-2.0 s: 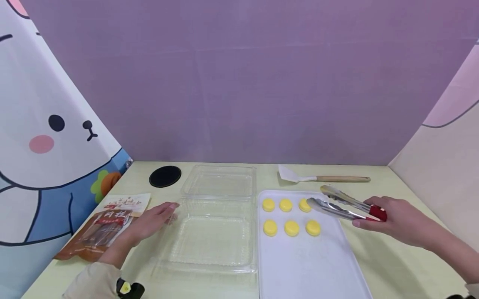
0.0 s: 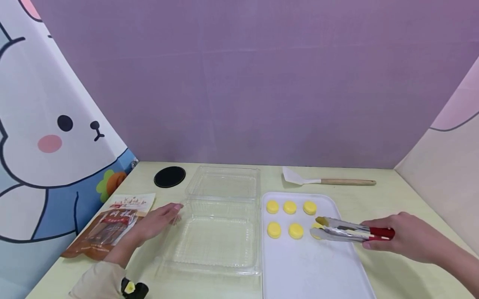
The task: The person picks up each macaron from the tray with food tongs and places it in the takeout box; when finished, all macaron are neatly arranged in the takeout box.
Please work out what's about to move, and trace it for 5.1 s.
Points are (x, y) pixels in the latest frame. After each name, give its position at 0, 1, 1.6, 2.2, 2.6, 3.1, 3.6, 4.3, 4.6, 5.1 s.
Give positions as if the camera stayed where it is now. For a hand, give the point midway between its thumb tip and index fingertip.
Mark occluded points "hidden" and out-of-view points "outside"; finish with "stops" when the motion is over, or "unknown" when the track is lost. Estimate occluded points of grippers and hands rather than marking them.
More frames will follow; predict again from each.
metal food tongs with red handles: (367, 233) (367, 238) (367, 237) (350, 200) (307, 181) (256, 189) (235, 206) (229, 215) stops
yellow macaron: (317, 231) (318, 230) (317, 226) (298, 192) (260, 180) (215, 195) (197, 213) (194, 222) stops
right hand: (360, 239) (362, 244) (363, 242) (346, 205) (302, 188) (250, 196) (236, 216) (229, 224) stops

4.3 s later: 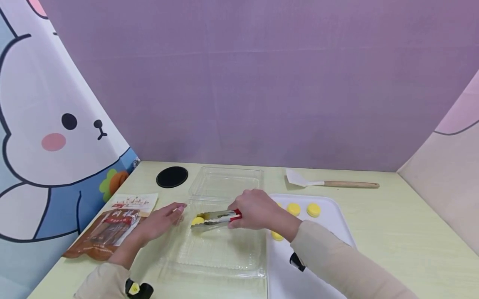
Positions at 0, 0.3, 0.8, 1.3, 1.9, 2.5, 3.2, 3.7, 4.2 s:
metal food tongs with red handles: (234, 216) (233, 216) (234, 218) (243, 211) (262, 204) (292, 202) (325, 208) (343, 217) (351, 231)
right hand: (234, 226) (233, 226) (231, 224) (235, 215) (254, 207) (285, 204) (318, 210) (337, 220) (344, 234)

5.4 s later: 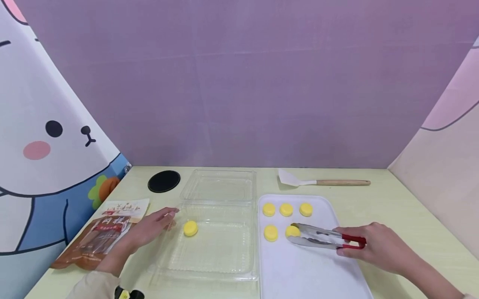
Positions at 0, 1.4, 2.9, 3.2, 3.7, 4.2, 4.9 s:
metal food tongs with red handles: (341, 241) (344, 231) (278, 198) (264, 204) (251, 210) (248, 215) (252, 215)
yellow macaron: (293, 233) (293, 218) (232, 202) (222, 211) (214, 219) (214, 225) (215, 227)
right hand: (335, 246) (338, 234) (271, 204) (259, 210) (249, 218) stops

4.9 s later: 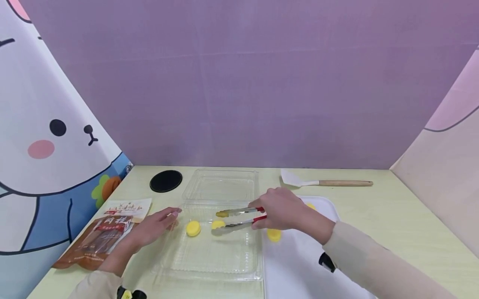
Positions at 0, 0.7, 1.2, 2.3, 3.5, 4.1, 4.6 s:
metal food tongs with red handles: (255, 215) (279, 206) (302, 208) (320, 228) (319, 237) (322, 237) (329, 224)
yellow macaron: (274, 234) (274, 234) (274, 234) (274, 234) (274, 233) (276, 231) (281, 215)
right hand: (251, 221) (272, 210) (294, 211) (313, 232) (311, 241) (314, 241) (322, 227)

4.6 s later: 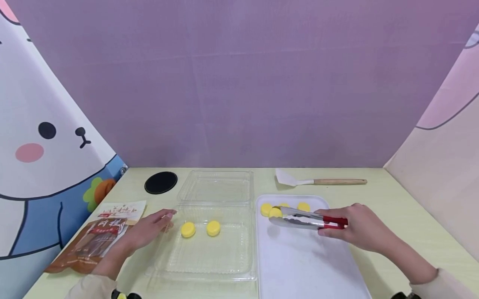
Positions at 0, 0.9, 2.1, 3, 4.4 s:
metal food tongs with red handles: (323, 223) (287, 201) (263, 210) (263, 207) (336, 199)
yellow macaron: (275, 214) (242, 206) (232, 226) (234, 230) (234, 230)
right hand: (316, 226) (280, 207) (261, 221) (260, 216) (329, 201)

